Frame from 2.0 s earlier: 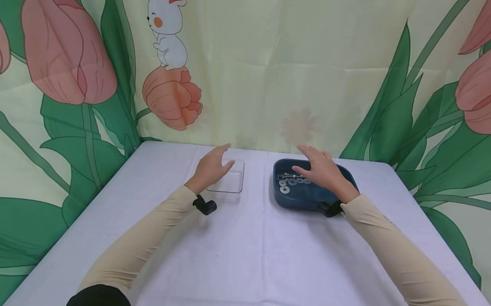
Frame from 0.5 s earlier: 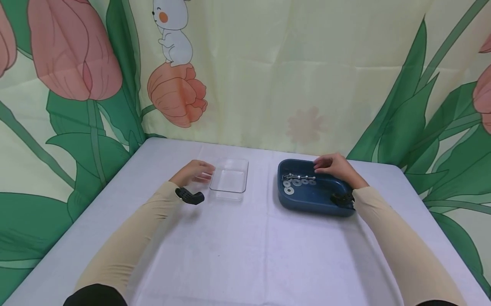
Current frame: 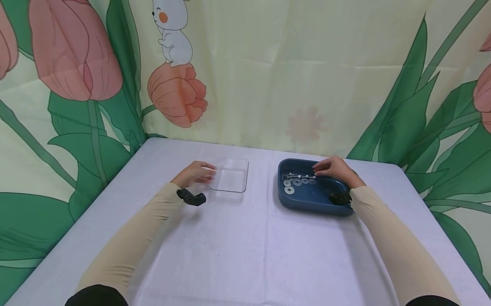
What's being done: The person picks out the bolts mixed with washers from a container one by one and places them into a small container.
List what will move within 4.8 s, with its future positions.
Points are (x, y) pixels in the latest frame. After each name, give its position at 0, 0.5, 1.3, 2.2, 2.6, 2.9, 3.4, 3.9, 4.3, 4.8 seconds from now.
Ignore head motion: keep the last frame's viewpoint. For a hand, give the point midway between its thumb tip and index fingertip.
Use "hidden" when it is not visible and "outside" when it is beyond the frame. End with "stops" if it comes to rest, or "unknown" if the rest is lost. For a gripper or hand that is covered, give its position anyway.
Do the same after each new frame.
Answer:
small silver bolt: (311, 178) (311, 178) (312, 179) (314, 181) (315, 176) (316, 171) (312, 160) (296, 148) (282, 142) (266, 142)
right hand: (317, 172) (316, 177) (318, 181) (319, 183) (320, 177) (321, 172) (317, 161) (302, 148) (287, 140) (270, 140)

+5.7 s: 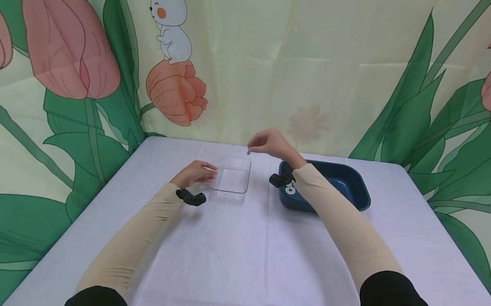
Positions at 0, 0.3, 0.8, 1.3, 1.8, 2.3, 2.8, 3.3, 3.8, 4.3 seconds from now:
small silver bolt: (249, 152) (244, 156) (237, 161) (236, 166) (241, 182) stops
right hand: (251, 149) (246, 153) (240, 157) (237, 162) (238, 163) (240, 163) (255, 157) (282, 152) (299, 159) (308, 166)

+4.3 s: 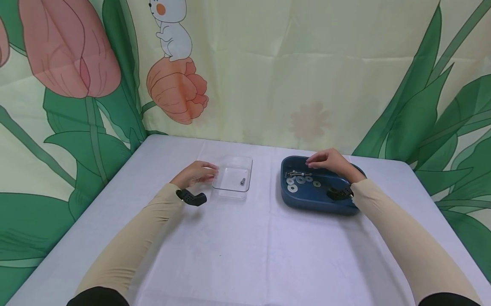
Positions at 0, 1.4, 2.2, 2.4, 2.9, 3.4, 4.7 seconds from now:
right hand: (310, 164) (315, 174) (314, 178) stops

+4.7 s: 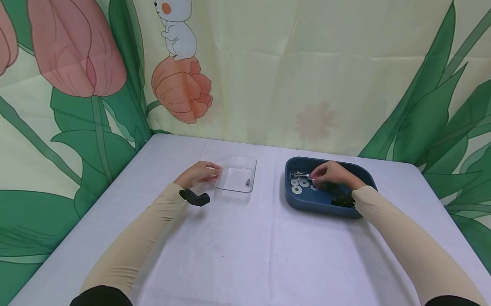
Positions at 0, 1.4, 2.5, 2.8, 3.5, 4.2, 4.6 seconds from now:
small silver bolt: (310, 178) (307, 145) (279, 135) (271, 136) (258, 140) (249, 146) (246, 148)
right hand: (316, 180) (311, 146) (284, 137) (275, 137) (262, 142) (254, 147) (251, 151)

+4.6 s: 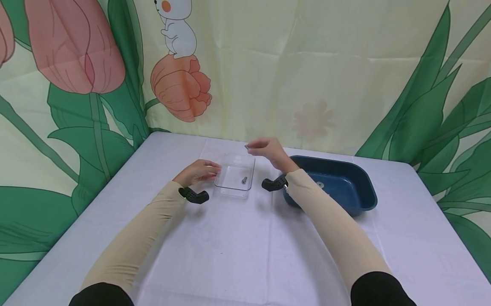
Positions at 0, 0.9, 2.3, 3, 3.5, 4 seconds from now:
small silver bolt: (246, 146) (243, 155) (245, 175) stops
right hand: (250, 149) (246, 157) (246, 159) (252, 156) (262, 155) (276, 157)

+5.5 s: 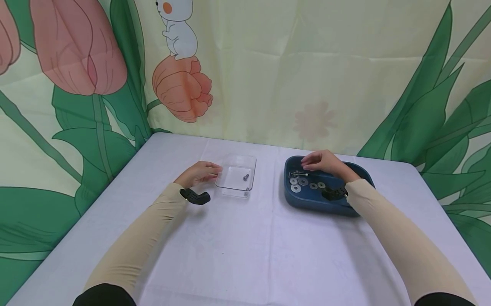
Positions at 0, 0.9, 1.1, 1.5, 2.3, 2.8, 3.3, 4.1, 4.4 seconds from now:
right hand: (305, 166) (307, 171) (308, 172) (310, 172) (311, 173) (309, 175) (306, 177) stops

